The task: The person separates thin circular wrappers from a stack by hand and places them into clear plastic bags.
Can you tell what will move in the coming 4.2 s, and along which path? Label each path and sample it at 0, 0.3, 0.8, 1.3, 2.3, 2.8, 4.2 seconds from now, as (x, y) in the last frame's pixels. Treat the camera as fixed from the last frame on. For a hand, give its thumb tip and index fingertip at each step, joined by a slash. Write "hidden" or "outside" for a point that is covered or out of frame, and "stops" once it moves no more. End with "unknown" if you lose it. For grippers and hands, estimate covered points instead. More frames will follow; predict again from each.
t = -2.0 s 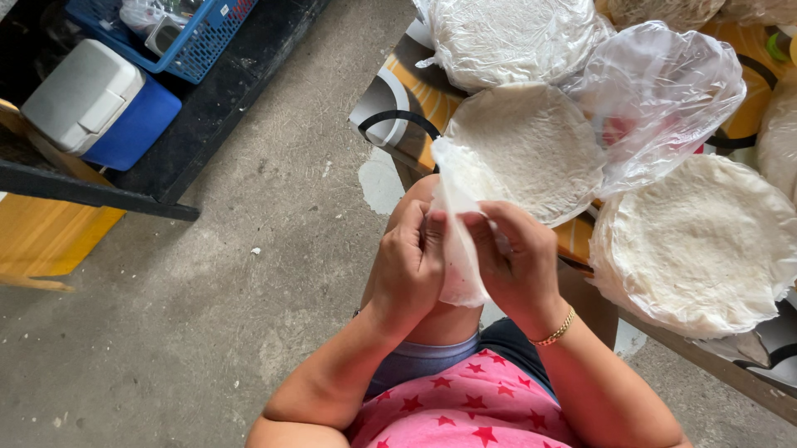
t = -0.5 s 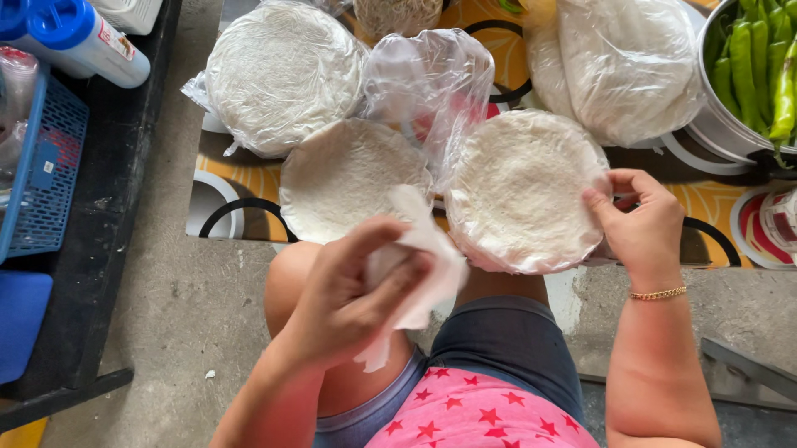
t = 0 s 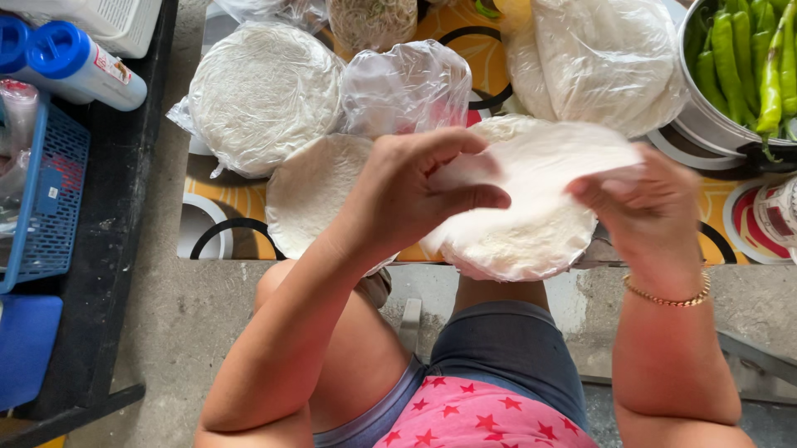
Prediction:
thin stack of round white wrappers: (318, 193) (318, 193) (318, 193) (342, 196) (344, 200) (349, 202) (358, 200)
thin round white wrapper: (536, 180) (528, 181) (509, 190) stops
left hand: (499, 199)/(484, 158) (461, 240)/(487, 228) (336, 257)/(308, 238) (362, 269)/(317, 253) (358, 271)/(316, 237) (347, 258)/(333, 234) (288, 197)/(284, 193)
right hand: (571, 186)/(575, 171) (584, 213)/(571, 206) (579, 221)/(547, 210) (380, 264)/(368, 256) (355, 235)/(352, 230) (352, 238)/(346, 227) (488, 139)/(475, 120)

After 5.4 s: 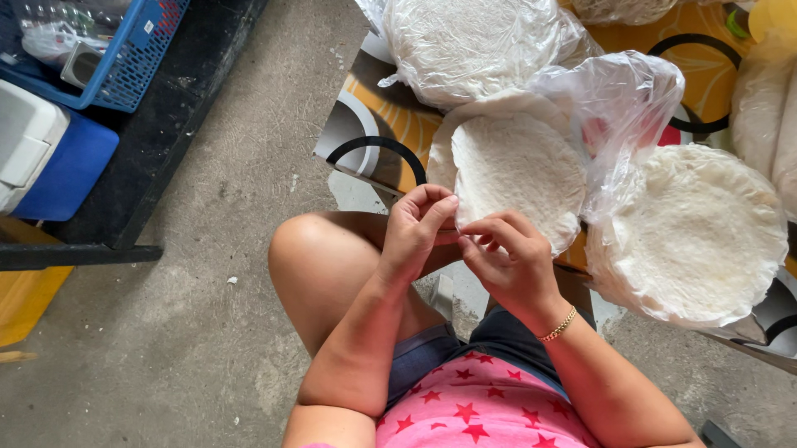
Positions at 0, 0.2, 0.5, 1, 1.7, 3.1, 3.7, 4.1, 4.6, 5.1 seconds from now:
thin stack of round white wrappers: (517, 178) (516, 176) (517, 176) (524, 172) (526, 173) (524, 177) (527, 176) (507, 176) (492, 185) (492, 187)
left hand: (451, 200)/(453, 198) (455, 200)/(459, 200) (459, 201)/(462, 199) (478, 218)/(478, 217) (472, 209)/(470, 204) (470, 201)/(466, 170) (471, 195)/(474, 177) (462, 194)/(465, 168) (453, 201)/(461, 163) (470, 182)/(465, 169)
right hand: (465, 241)/(466, 227) (473, 232)/(476, 224) (471, 232)/(474, 218) (494, 217)/(491, 212) (493, 209)/(492, 201) (490, 203)/(489, 195) (484, 195)/(485, 188) (509, 190)/(508, 179) (523, 184)/(521, 169) (525, 183)/(517, 169)

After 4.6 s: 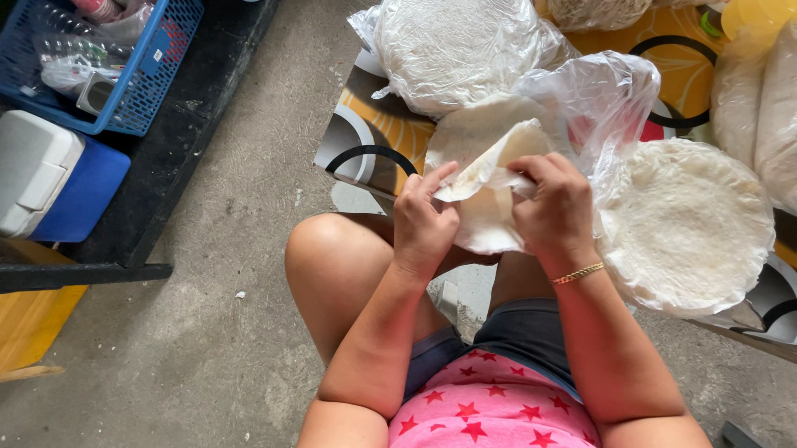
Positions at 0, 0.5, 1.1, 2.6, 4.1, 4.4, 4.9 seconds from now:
thin stack of round white wrappers: (486, 184) (486, 186) (484, 204) (493, 186) (511, 188) (504, 201) (500, 187)
thin round white wrapper: hidden hidden hidden (736, 228) (681, 222) stops
left hand: (448, 201)/(454, 164) (464, 181)/(459, 170) (470, 163)/(459, 173) (435, 174)/(448, 188) (447, 196)/(446, 180) (440, 194)/(440, 177) (430, 187)/(436, 179)
right hand: (516, 182)/(512, 167) (518, 181)/(509, 168) (511, 172)/(519, 173) outside (481, 254)/(467, 239) (488, 273)/(477, 265) (510, 237)/(502, 222)

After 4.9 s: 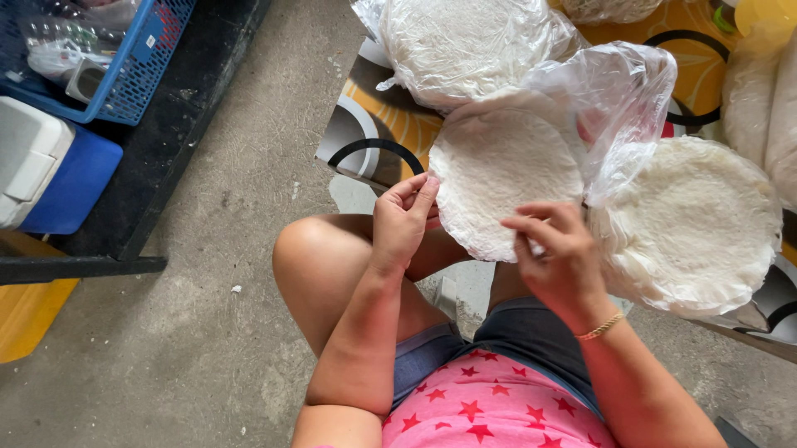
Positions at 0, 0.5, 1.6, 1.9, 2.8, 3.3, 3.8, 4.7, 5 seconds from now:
thin stack of round white wrappers: (504, 184) (513, 187) (527, 186) (530, 187) (525, 194) (527, 186) (522, 181) (500, 195) (487, 207)
left hand: (433, 184)/(439, 176) (447, 199)/(450, 187) (497, 244)/(492, 216) (494, 243)/(491, 219) (479, 232)/(473, 203) (486, 223)/(473, 200) (479, 210)/(477, 189) (474, 169)/(462, 183) (451, 159)/(447, 175)
right hand: (515, 236)/(506, 221) (488, 260)/(475, 241) (507, 239)/(510, 234) (517, 232)/(519, 229) (513, 227)/(515, 215) (496, 227)/(490, 208) (498, 210)/(492, 192) (498, 175)/(511, 178) (583, 160)/(586, 178)

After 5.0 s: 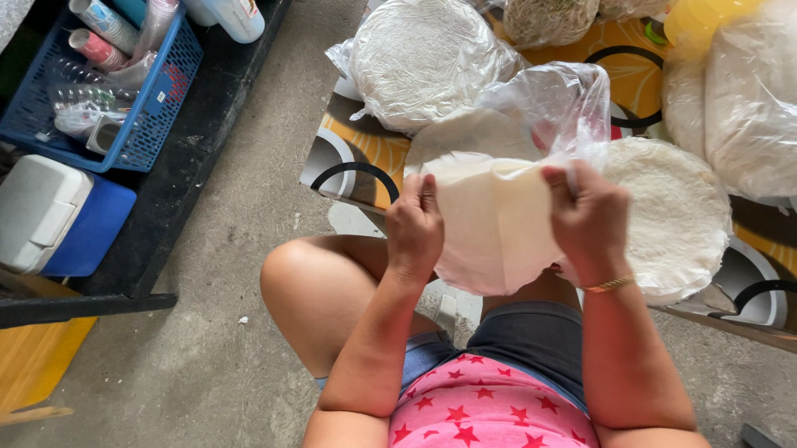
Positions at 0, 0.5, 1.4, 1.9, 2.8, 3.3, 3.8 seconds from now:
thin stack of round white wrappers: (467, 218) (481, 200) (462, 198) (480, 187) (474, 184) (472, 186) (483, 178)
thin round white wrapper: (529, 221) (716, 202) (626, 218) (646, 208) stops
left hand: (429, 176)/(429, 191) (416, 170)/(421, 186) (411, 216)/(417, 205) (435, 226)/(444, 220) (449, 230)/(449, 217) (459, 235)/(463, 227) (496, 220)/(495, 221)
right hand: (550, 168)/(556, 184) outside/(778, 201) (686, 185)/(694, 178) (463, 242)/(470, 209) (468, 235)/(470, 205) (471, 237)/(474, 207) (508, 229)/(508, 204)

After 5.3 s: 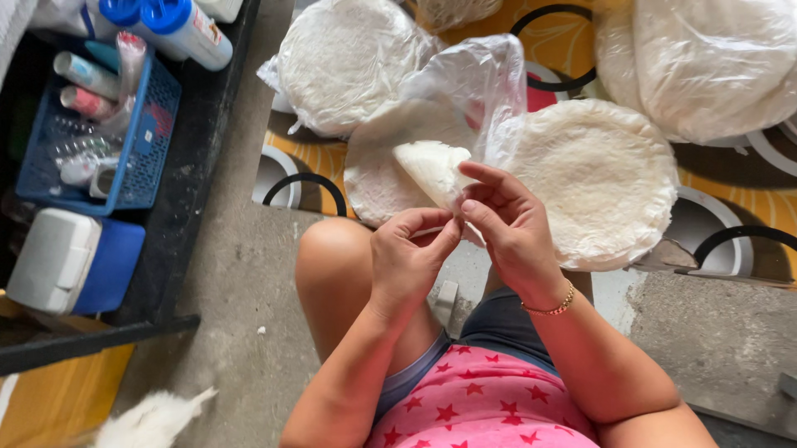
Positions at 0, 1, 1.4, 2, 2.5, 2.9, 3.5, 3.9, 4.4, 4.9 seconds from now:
thin stack of round white wrappers: (441, 177) (418, 187) (428, 189) (437, 207) (444, 200) (431, 207) (425, 202) (419, 195) (423, 202) (432, 205)
left hand: (459, 221)/(456, 215) (448, 232)/(449, 229) (446, 234)/(438, 209) (433, 236)/(427, 208) (414, 229)/(413, 197) (407, 194)/(399, 162) (395, 185)/(402, 166) (368, 178)/(370, 187) (392, 192)/(395, 175) (342, 174)/(346, 184)
right hand: (469, 206)/(467, 169) (465, 233)/(471, 184) (468, 226)/(467, 188) (471, 223)/(480, 171) (470, 197)/(491, 173) (441, 173)/(438, 149) (433, 175)/(434, 168) (453, 150)/(460, 152) (436, 179)/(441, 173) (508, 136)/(527, 148)

